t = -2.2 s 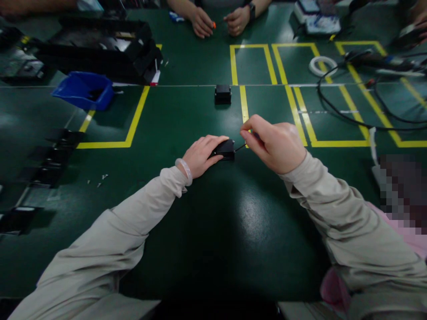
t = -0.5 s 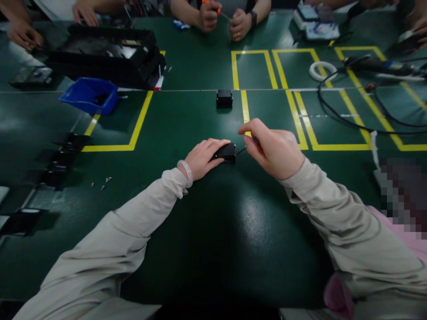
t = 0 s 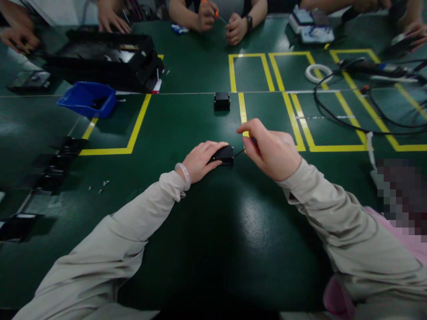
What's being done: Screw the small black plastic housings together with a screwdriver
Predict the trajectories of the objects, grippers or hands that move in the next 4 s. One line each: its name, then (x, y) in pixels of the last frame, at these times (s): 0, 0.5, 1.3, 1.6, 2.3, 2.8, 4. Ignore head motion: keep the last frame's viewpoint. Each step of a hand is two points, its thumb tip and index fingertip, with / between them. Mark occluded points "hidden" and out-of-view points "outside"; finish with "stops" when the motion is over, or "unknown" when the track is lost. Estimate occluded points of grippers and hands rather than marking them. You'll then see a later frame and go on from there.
right hand: (246, 140)/(241, 134) (247, 140)/(241, 134) (247, 141)/(242, 133) (244, 142)/(242, 137) (242, 142)/(245, 144) stops

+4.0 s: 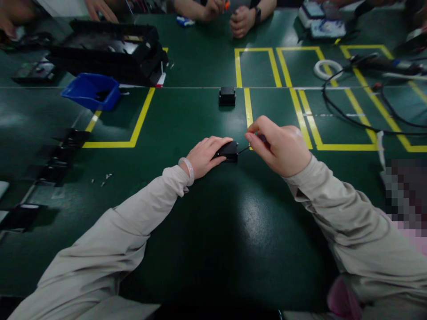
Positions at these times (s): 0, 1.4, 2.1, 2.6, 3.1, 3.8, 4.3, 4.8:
right hand: (249, 137)/(250, 137) (253, 137)/(248, 131) (252, 136)/(250, 133) (250, 137)/(251, 135) (252, 136)/(251, 135) (256, 135)/(248, 126) (253, 137)/(248, 133) (252, 137)/(248, 134)

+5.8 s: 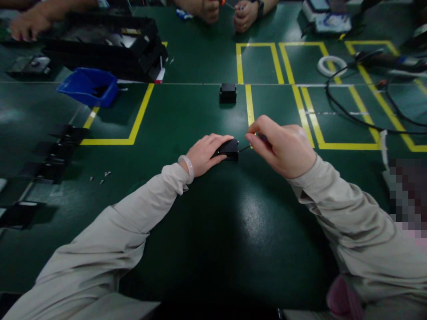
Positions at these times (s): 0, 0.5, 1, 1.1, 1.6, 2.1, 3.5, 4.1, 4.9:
right hand: (249, 138)/(251, 137) (254, 137)/(247, 129) (250, 139)/(249, 134) (248, 139)/(252, 139) (248, 139)/(251, 139) (251, 136)/(251, 135) (257, 133)/(252, 128) (250, 137)/(252, 137) (252, 136)/(251, 136)

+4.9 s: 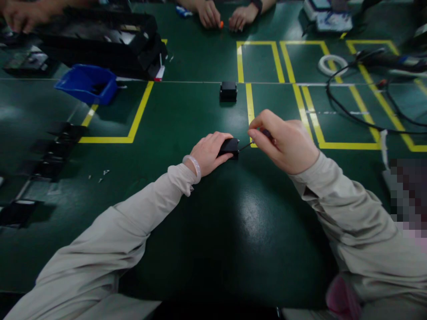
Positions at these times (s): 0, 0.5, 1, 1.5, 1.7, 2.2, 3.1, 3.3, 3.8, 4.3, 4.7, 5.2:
right hand: (252, 134)/(252, 134) (252, 136)/(252, 135) (252, 134)/(252, 134) (252, 135)/(251, 134) (256, 133)/(249, 130) (255, 133)/(249, 129) (251, 133)/(251, 132) (257, 131)/(250, 127) (258, 130)/(250, 121) (258, 130)/(251, 128) (256, 131)/(251, 130) (258, 131)/(250, 124)

